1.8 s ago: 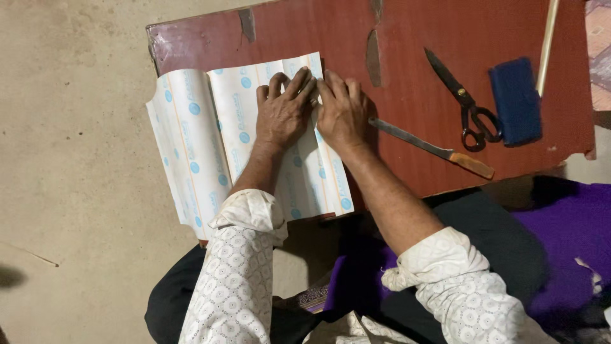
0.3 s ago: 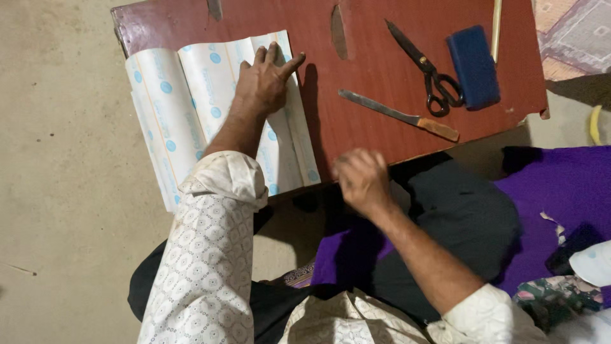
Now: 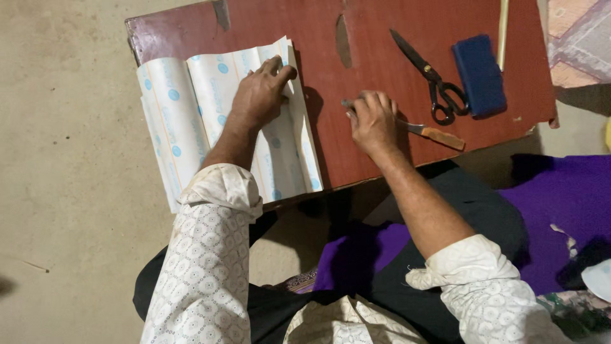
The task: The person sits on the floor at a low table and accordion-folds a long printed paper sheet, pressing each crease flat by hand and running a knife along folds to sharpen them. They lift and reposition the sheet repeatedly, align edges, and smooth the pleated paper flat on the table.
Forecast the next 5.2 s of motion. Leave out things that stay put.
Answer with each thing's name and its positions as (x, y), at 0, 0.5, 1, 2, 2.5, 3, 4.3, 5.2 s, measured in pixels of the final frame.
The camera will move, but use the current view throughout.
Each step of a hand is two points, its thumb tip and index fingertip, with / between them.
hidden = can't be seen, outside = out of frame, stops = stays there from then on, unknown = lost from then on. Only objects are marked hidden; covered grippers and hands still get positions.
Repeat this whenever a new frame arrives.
long white printed paper sheet: (224, 126) (223, 124) (223, 124) (222, 125) (219, 123) (224, 137) (119, 177) (238, 123)
wooden-handled knife: (405, 125) (415, 141) (378, 128) (364, 85) (381, 167) (396, 111) (396, 105) (396, 105)
left hand: (284, 100)/(291, 75) (281, 97)/(286, 85) (282, 99)/(288, 86) (278, 98)/(284, 86) (276, 99)/(281, 79) (270, 117)/(275, 106) (68, 29)/outside (304, 103)/(294, 73)
right hand: (348, 113)/(349, 100) (353, 117)/(353, 106) (317, 130)/(314, 120) (306, 83)/(304, 82) (332, 195)/(328, 196) (332, 115)/(324, 96) (214, 178)/(223, 156) (327, 115)/(324, 100)

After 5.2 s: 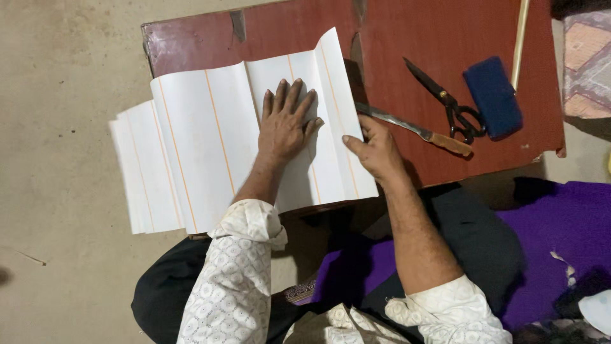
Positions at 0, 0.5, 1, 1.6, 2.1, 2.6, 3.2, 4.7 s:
long white printed paper sheet: (253, 139) (241, 138) (240, 139) (241, 141) (240, 142) (240, 139) (240, 141) (237, 167)
wooden-handled knife: (414, 129) (414, 129) (414, 129) (414, 129) (403, 151) (383, 87) (391, 99) (410, 128)
left hand: (320, 122)/(312, 92) (292, 114)/(293, 86) (307, 122)/(296, 85) (309, 117)/(324, 79) (302, 119)/(304, 96) (305, 119)/(304, 103) (307, 119)/(303, 99) (250, 129)/(250, 117)
right hand: (343, 137)/(341, 120) (303, 135)/(300, 119) (307, 87)/(306, 65) (356, 178)/(358, 164) (344, 125)/(345, 121) (320, 77)/(322, 73) (330, 101)/(327, 104) (322, 115)/(314, 110)

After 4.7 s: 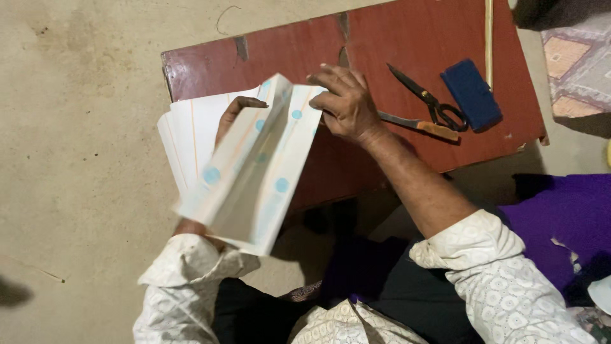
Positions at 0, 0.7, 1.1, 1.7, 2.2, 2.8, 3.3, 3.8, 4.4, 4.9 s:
long white printed paper sheet: (246, 158) (178, 138) (250, 112) (245, 126) (226, 124) (231, 131) (231, 131) (237, 143) (234, 144) (234, 129)
left hand: (257, 125)/(257, 116) (120, 88)/(76, 27) (316, 151)/(318, 129) (298, 132)/(291, 107) (252, 149)/(229, 124) (275, 144)/(285, 117) (292, 145)/(279, 115) (300, 148)/(284, 117) (297, 148)/(284, 119) (297, 150)/(288, 121)
right hand: (318, 109)/(310, 103) (293, 133)/(289, 129) (338, 130)/(341, 128) (308, 146)/(313, 141) (262, 185)/(268, 170) (289, 146)/(299, 115) (294, 157)/(299, 124) (304, 173)/(297, 138) (304, 175)/(297, 139) (302, 170)/(313, 143)

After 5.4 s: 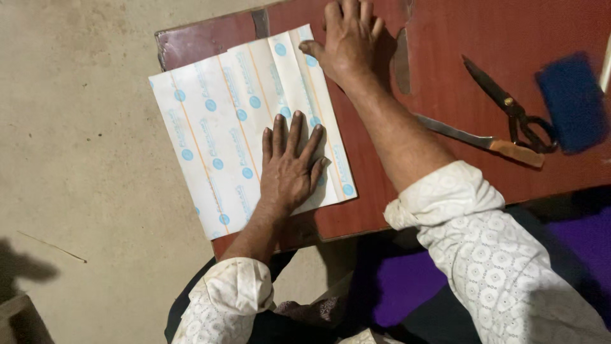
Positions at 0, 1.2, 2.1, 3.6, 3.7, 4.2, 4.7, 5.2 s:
long white printed paper sheet: (256, 132) (253, 129) (249, 135) (243, 130) (244, 131) (247, 135) stops
wooden-handled knife: (473, 140) (447, 147) (418, 145) (410, 99) (416, 103) (417, 117) (409, 103) (381, 17)
left hand: (324, 162)/(320, 128) (301, 147)/(320, 122) (309, 151)/(323, 124) (311, 151)/(315, 131) (311, 152)/(315, 132) (312, 148)/(329, 115) (312, 148)/(324, 122) (311, 150)/(322, 124)
right hand: (303, 46)/(329, 6) (394, 129)/(384, 119) (348, 146)/(344, 146) (338, 120)/(343, 114) (345, 124)/(351, 119) (347, 145)/(343, 139) (337, 121)/(340, 118) (300, 11)/(304, 2)

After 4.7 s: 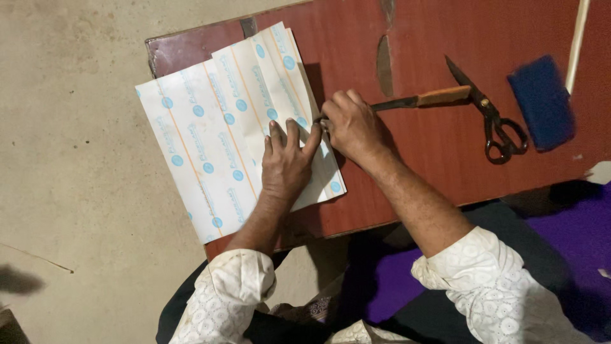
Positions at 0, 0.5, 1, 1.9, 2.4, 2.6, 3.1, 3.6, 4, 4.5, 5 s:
long white printed paper sheet: (241, 134) (243, 134) (248, 135) (246, 139) (246, 147) (244, 144) (243, 139) (240, 142) (246, 147) (239, 155) (255, 173)
wooden-handled knife: (394, 103) (366, 23) (427, 86) stops
left hand: (304, 148)/(315, 122) (303, 149)/(313, 125) (306, 144)/(305, 122) (302, 184)/(280, 138) (327, 232)/(287, 183) (334, 215)/(285, 177) (299, 189)/(294, 177) (300, 180)/(295, 178) (257, 211)/(264, 208) (219, 229)/(235, 217) (250, 228)/(242, 211)
right hand: (327, 122)/(331, 118) (290, 18)/(294, 10) (336, 111)/(337, 86) (320, 158)/(325, 129) (348, 205)/(345, 184) (347, 212)/(347, 183) (357, 200)/(353, 176) (353, 194)/(350, 175) (341, 206)/(352, 172) (331, 193)/(343, 160) (340, 197)/(332, 184)

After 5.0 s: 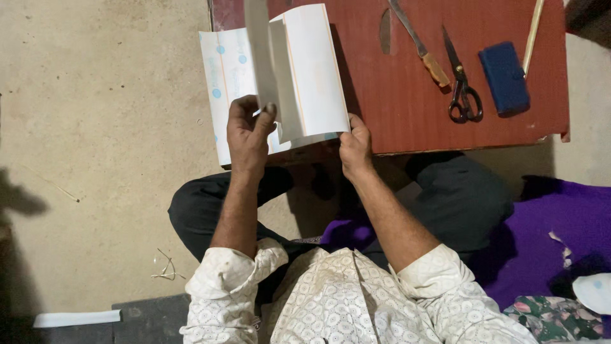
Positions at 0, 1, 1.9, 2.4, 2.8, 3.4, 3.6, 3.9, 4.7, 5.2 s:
long white printed paper sheet: (277, 81) (281, 85) (279, 97) (265, 76) (257, 72) (312, 72) (314, 68) (314, 74) (321, 115) (307, 117)
left hand: (269, 108)/(263, 104) (275, 131)/(270, 125) (299, 171)/(293, 135) (251, 120)/(257, 111) (246, 68)/(253, 63) (273, 53)/(266, 3) (225, 54)/outside (166, 80)/(143, 58) (243, 122)/(247, 113) (237, 111)/(240, 103)
right hand: (339, 126)/(334, 117) (337, 130)/(334, 122) (335, 144)/(343, 108) (340, 138)/(371, 85) (357, 91)/(384, 16) (383, 100)/(378, 83) (399, 98)/(396, 80) (417, 110)/(411, 92) (383, 160)/(365, 153) (391, 156)/(373, 141)

